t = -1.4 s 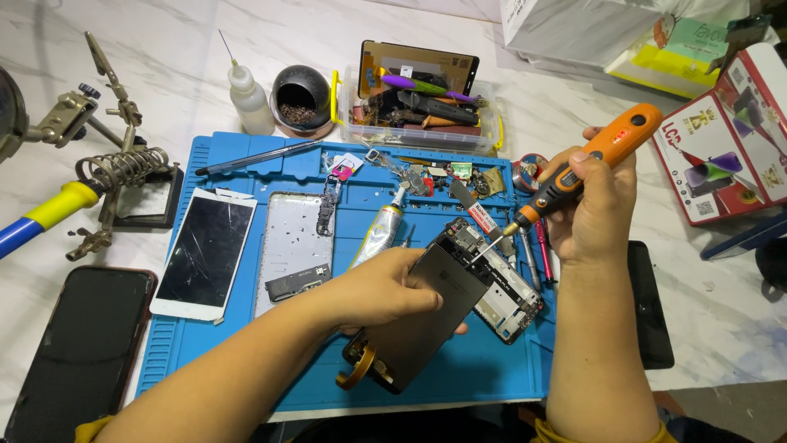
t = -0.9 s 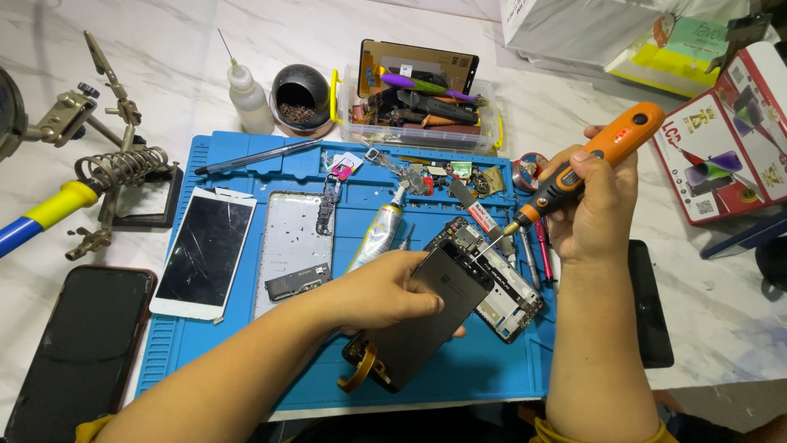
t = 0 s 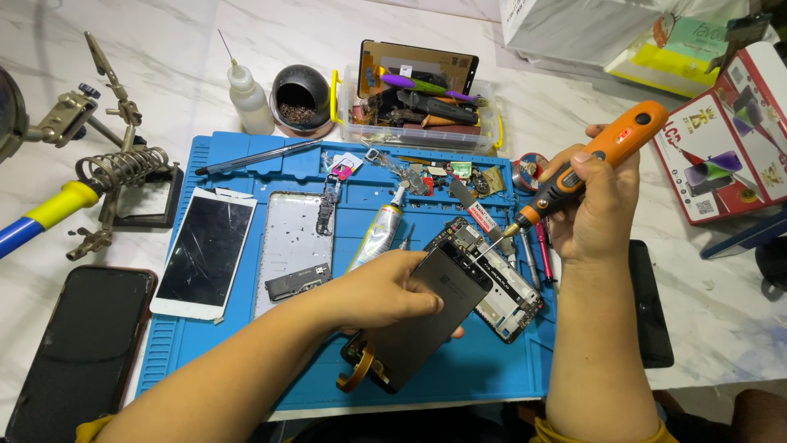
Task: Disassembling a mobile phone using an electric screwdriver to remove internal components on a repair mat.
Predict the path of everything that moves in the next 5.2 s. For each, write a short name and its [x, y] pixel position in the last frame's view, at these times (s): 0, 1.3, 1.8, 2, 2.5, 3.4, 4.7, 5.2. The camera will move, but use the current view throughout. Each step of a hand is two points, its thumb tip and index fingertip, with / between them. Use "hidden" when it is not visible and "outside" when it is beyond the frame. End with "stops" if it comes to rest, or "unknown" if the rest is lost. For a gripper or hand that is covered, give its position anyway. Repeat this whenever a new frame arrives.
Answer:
dark phone display panel with orange flex cable: hidden [420, 321] [419, 319] [419, 320] [419, 319] [418, 320] [419, 319] [416, 305]
right hand: [576, 152]/[592, 129] [577, 148]/[591, 131] [578, 148]/[592, 131] [579, 148]/[593, 131] [577, 148]/[591, 133] [569, 148]/[581, 133] [564, 152]/[577, 135] [573, 149]/[587, 133]

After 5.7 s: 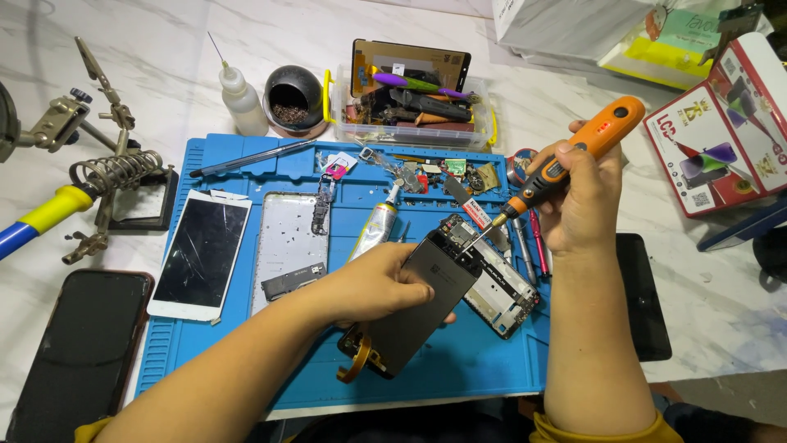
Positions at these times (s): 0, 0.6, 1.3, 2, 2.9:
left hand: [439, 304]/[454, 292] [437, 308]/[451, 295] [440, 314]/[455, 304] [435, 319]/[452, 308] [446, 318]/[455, 313]

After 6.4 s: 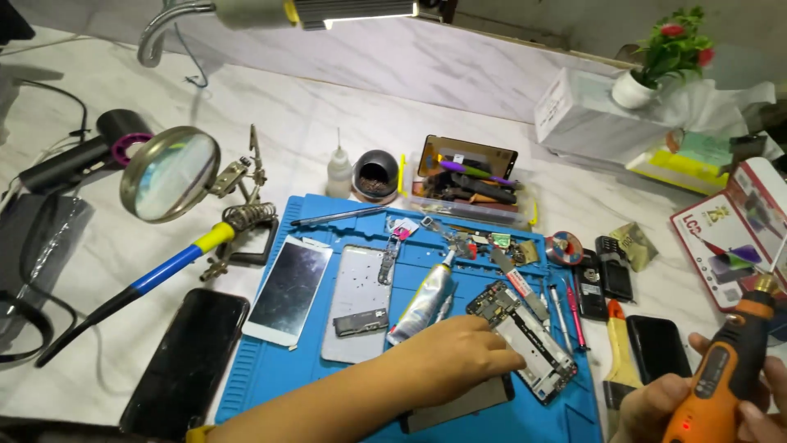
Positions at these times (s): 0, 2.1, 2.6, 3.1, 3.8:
orange and black electric screwdriver: [726, 369] hidden hidden [685, 366] [722, 370]
dark phone display panel with orange flex cable: [457, 400] [448, 387] stops
bunch of hand tools with purple, black and orange handles: [472, 185] [500, 182] [504, 178] [504, 191] [456, 184]
left hand: [491, 358]/[520, 365] [476, 166]/[490, 165] [487, 160]/[489, 152] [474, 175]/[501, 160] [524, 208]/[530, 204]

